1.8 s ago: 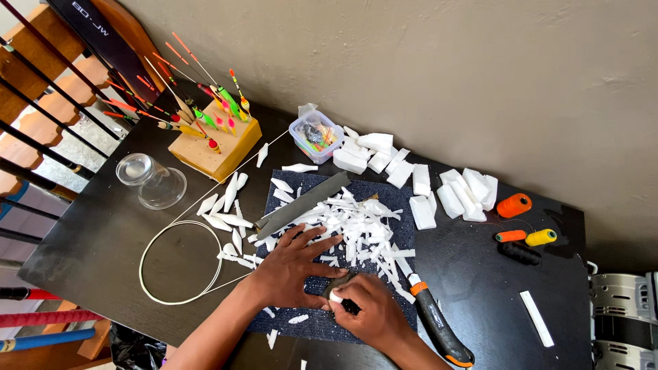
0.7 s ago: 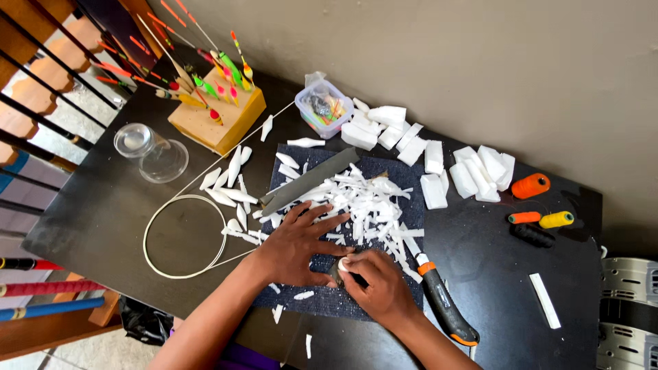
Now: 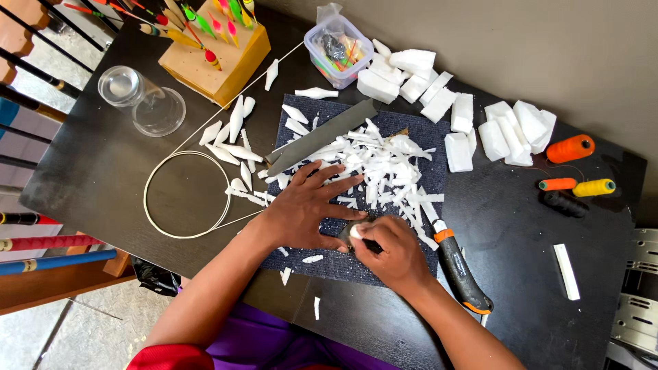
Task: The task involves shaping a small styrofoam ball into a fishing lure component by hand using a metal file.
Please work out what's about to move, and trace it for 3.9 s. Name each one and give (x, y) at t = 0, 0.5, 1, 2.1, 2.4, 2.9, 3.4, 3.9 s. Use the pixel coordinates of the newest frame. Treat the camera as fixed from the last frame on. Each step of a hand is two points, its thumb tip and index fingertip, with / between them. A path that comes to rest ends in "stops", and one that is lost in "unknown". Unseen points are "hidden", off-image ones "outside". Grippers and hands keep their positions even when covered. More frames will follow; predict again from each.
right hand: (353, 237)/(360, 238) (354, 241)/(359, 239) (355, 243)/(358, 238) (359, 231)/(357, 221) (357, 235)/(356, 225) (351, 237)/(358, 226) (354, 235)/(354, 228) (349, 235)/(352, 228)

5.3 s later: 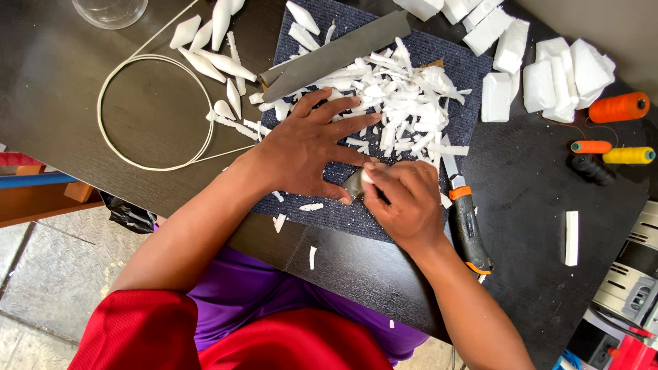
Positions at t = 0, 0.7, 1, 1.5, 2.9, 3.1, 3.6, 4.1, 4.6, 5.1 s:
small white styrofoam ball: (368, 176) (361, 179) (364, 178) (356, 185) (363, 178) (368, 178) (365, 177) (368, 176) (360, 181) (370, 174)
right hand: (366, 178)/(366, 173) (362, 180)/(359, 181) (361, 181)/(363, 173) (355, 186)/(361, 178) (359, 185)/(362, 179) (361, 185)/(366, 173) (362, 181)/(364, 172) (363, 183)/(370, 172) (356, 185)/(365, 173) (366, 179)/(370, 169)

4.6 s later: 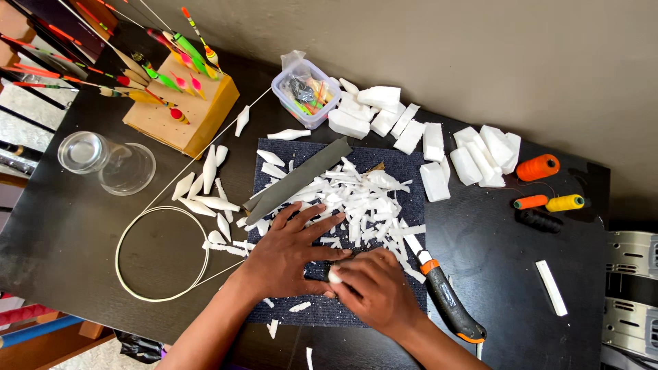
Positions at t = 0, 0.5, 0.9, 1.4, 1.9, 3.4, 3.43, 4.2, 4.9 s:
small white styrofoam ball: (335, 275) (342, 268) (339, 271) (346, 265) (347, 269) (335, 279) (337, 280) (339, 269) (341, 273)

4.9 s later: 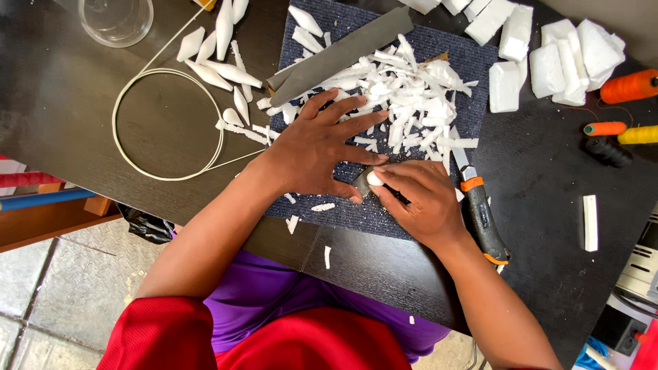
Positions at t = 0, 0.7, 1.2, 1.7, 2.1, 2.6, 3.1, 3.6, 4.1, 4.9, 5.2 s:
small white styrofoam ball: (375, 178) (375, 178) (390, 188) (417, 175) (400, 168) (390, 175) (374, 179) (374, 173) (374, 181) (366, 181) (371, 175)
right hand: (376, 180)/(379, 172) (375, 181)/(376, 169) (377, 206)/(397, 180) (422, 190)/(414, 163) (393, 181)/(406, 152) (380, 185)/(395, 169) (373, 188)/(375, 178) (373, 179)/(377, 173) (372, 184)/(378, 182) stops

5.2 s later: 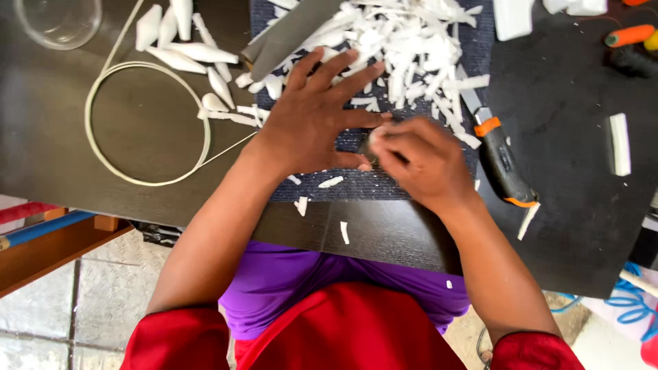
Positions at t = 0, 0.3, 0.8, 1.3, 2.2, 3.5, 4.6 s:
right hand: (376, 143)/(380, 143) (377, 144)/(380, 140) (382, 142)/(391, 142) (378, 150)/(384, 147) (388, 144)/(387, 133) (378, 147)/(382, 137) (373, 141)/(382, 128)

